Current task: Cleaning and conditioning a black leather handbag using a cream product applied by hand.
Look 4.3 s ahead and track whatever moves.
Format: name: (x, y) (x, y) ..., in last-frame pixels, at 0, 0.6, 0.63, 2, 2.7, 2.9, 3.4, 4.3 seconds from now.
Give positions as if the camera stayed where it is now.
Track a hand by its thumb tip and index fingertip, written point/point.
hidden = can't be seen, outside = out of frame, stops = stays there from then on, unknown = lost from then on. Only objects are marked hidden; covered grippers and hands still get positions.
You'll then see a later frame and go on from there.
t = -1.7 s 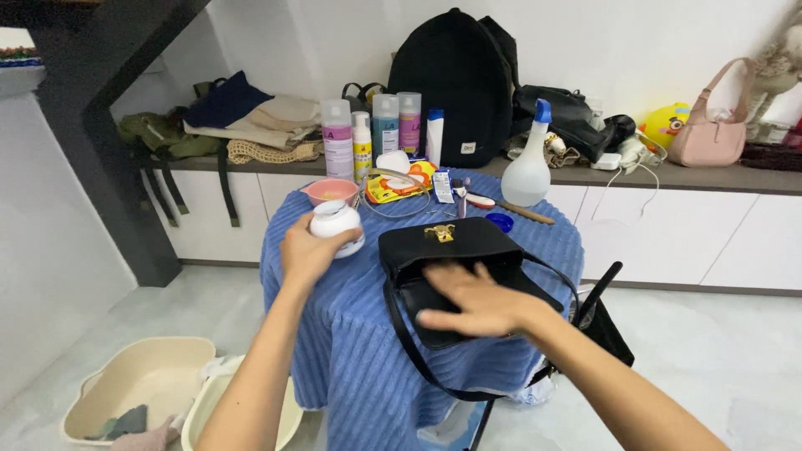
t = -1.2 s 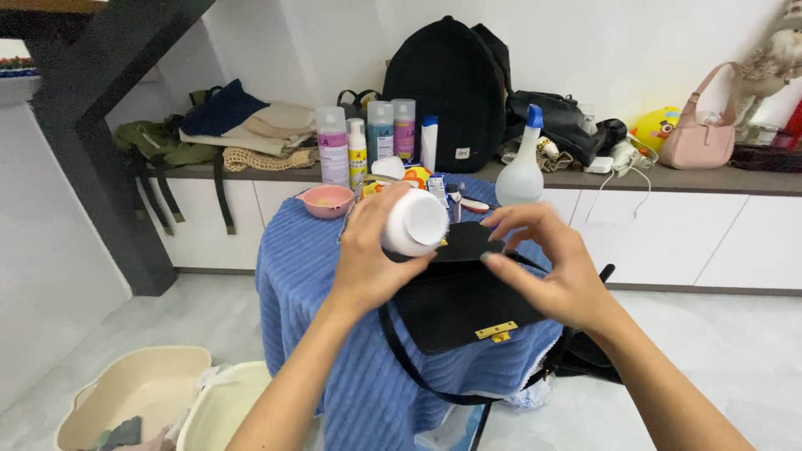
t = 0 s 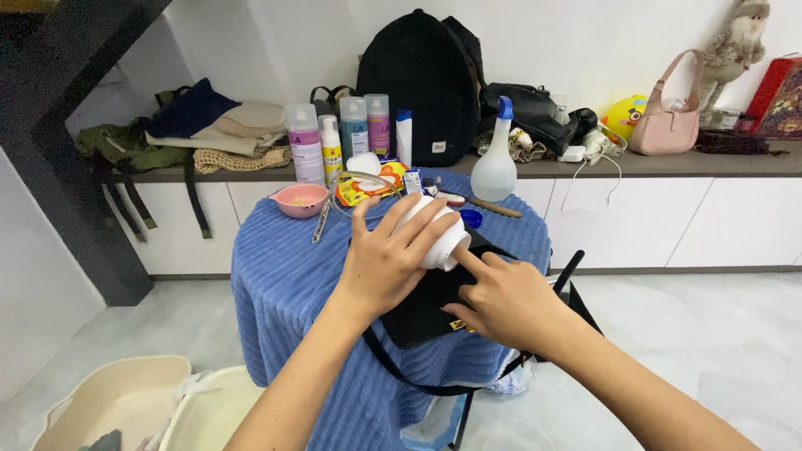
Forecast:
white cream jar: (435, 236) (429, 233) (429, 232) (421, 233) (422, 234) (423, 235) (380, 224) (432, 240)
left hand: (419, 252)/(456, 215) (421, 257)/(435, 202) (423, 258)/(434, 201) (425, 259)/(425, 199) (427, 265)/(425, 202) (431, 268)/(421, 201) (400, 258)/(368, 190) (441, 276)/(429, 203)
right hand: (457, 306)/(473, 297) (452, 305)/(436, 286) (454, 297)/(439, 278) (466, 275)/(461, 256) (469, 265)/(460, 241) (463, 266)/(471, 230) (484, 231)/(496, 213) (468, 243)/(489, 216)

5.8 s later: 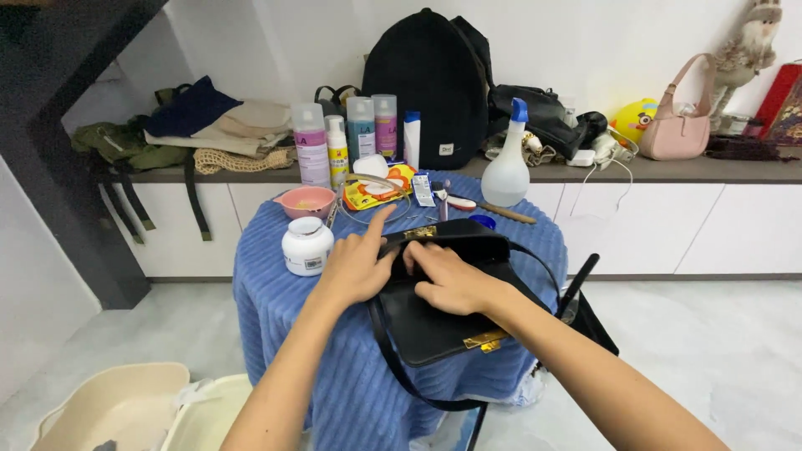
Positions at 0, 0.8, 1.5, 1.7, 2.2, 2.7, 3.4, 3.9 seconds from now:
black leather handbag with gold clasp: (457, 269) (449, 275) (431, 279) (435, 280) (430, 282) (431, 282) (429, 285) (427, 288)
left hand: (393, 254)/(391, 207) (397, 258)/(386, 226) (390, 261)/(385, 233) (389, 262)/(385, 235) (389, 263)/(385, 237) (389, 266)/(385, 240) (385, 264)/(381, 237) (385, 264)/(380, 235)
right hand: (421, 288)/(409, 271) (392, 312)/(412, 263) (400, 335)/(403, 287) (360, 331)/(385, 284) (349, 335)/(376, 284) (351, 336)/(385, 289) (360, 314)/(375, 280) (342, 336)/(383, 298)

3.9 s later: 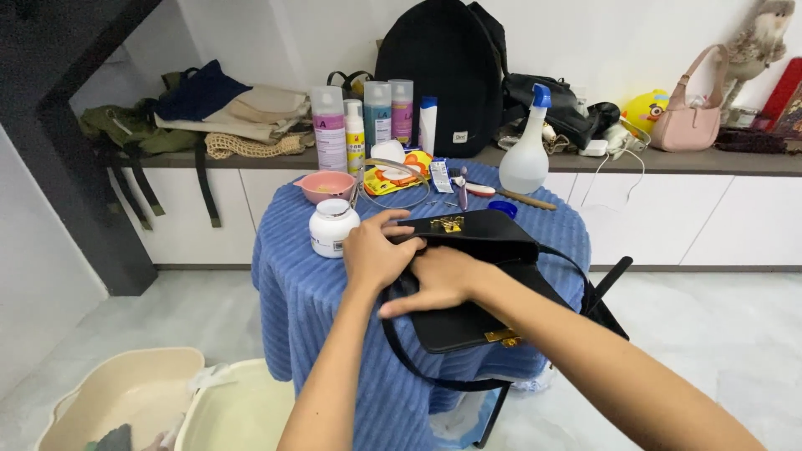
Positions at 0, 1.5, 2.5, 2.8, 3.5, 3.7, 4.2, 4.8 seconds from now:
right hand: (379, 313)/(411, 279) (387, 307)/(394, 260) (403, 332)/(397, 277) (376, 313)/(401, 265) (402, 335)/(405, 276) (445, 291)/(469, 257) (363, 337)/(380, 274) (371, 329)/(390, 274)

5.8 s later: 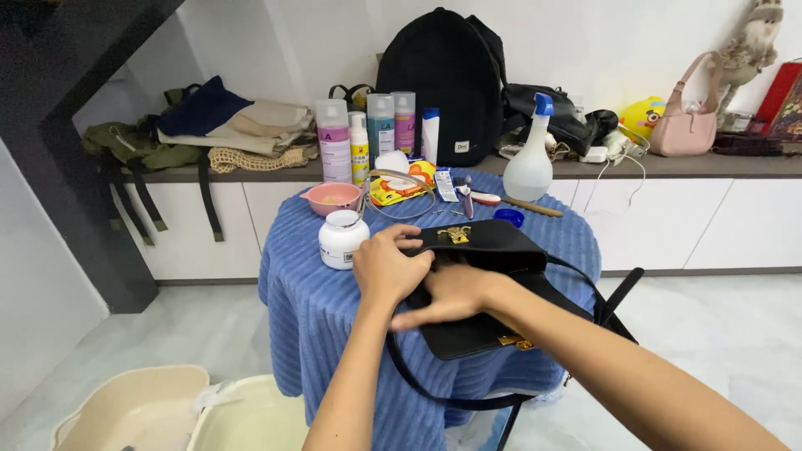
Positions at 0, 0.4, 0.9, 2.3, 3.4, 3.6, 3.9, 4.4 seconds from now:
white cream jar: (343, 239) (343, 239) (343, 239) (343, 239) (350, 233) (350, 230) (390, 210) (463, 234)
black leather handbag with gold clasp: (482, 268) (492, 273) (485, 276) (503, 287) (568, 278) stops
left hand: (426, 255)/(420, 234) (425, 255)/(418, 233) (426, 257)/(420, 236) (422, 258)/(419, 236) (382, 251)/(320, 214) (379, 250)/(332, 213) (418, 237)/(372, 178) (466, 280)/(462, 193)
right hand: (386, 323)/(427, 293) (409, 367)/(401, 287) (430, 295)/(471, 276) (407, 372)/(416, 295) (539, 279)/(531, 271) (547, 278)/(541, 273) (545, 260)/(540, 250) (532, 223)/(505, 207)

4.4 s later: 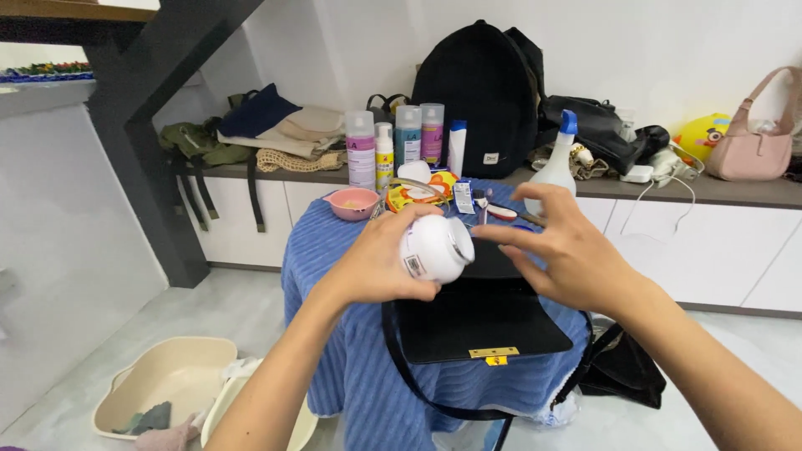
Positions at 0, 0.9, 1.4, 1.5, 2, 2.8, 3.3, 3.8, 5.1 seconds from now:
white cream jar: (435, 249) (455, 256) (451, 257) (450, 256) (448, 249) (357, 227) (350, 243) stops
black leather handbag with gold clasp: (476, 301) (476, 301) (476, 301) (476, 301) (476, 301) (476, 301) (461, 292) (475, 291) (482, 281)
left hand: (435, 293)/(441, 211) (446, 296)/(467, 223) (440, 285)/(460, 230) (440, 280)/(458, 232) (446, 267)/(456, 231) (381, 250)/(339, 216) (428, 306)/(442, 242) (440, 283)/(466, 247) (440, 260)/(456, 230)
right hand: (506, 245)/(479, 227) (519, 293)/(481, 275) (509, 311)/(457, 281) (504, 315)/(456, 290) (496, 319)/(449, 271) (530, 278)/(516, 271) (531, 301)/(507, 272) (542, 306)/(508, 281) (405, 316)/(427, 280)

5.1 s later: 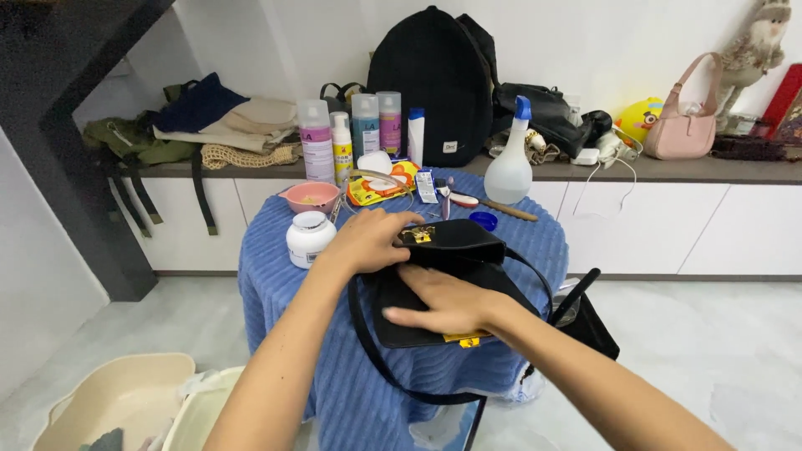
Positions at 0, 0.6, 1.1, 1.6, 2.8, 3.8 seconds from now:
black leather handbag with gold clasp: (449, 271) (447, 271) (447, 271) (440, 270) (430, 275) (435, 276)
left hand: (404, 252)/(419, 220) (411, 254)/(422, 234) (407, 252)/(418, 236) (402, 249)/(414, 233) (406, 251)/(410, 241) (407, 252)/(412, 241)
right hand: (372, 313)/(393, 273) (338, 295)/(370, 268) (358, 309)/(389, 271) (382, 327)/(388, 283) (400, 309)/(437, 279) (380, 307)/(438, 279)

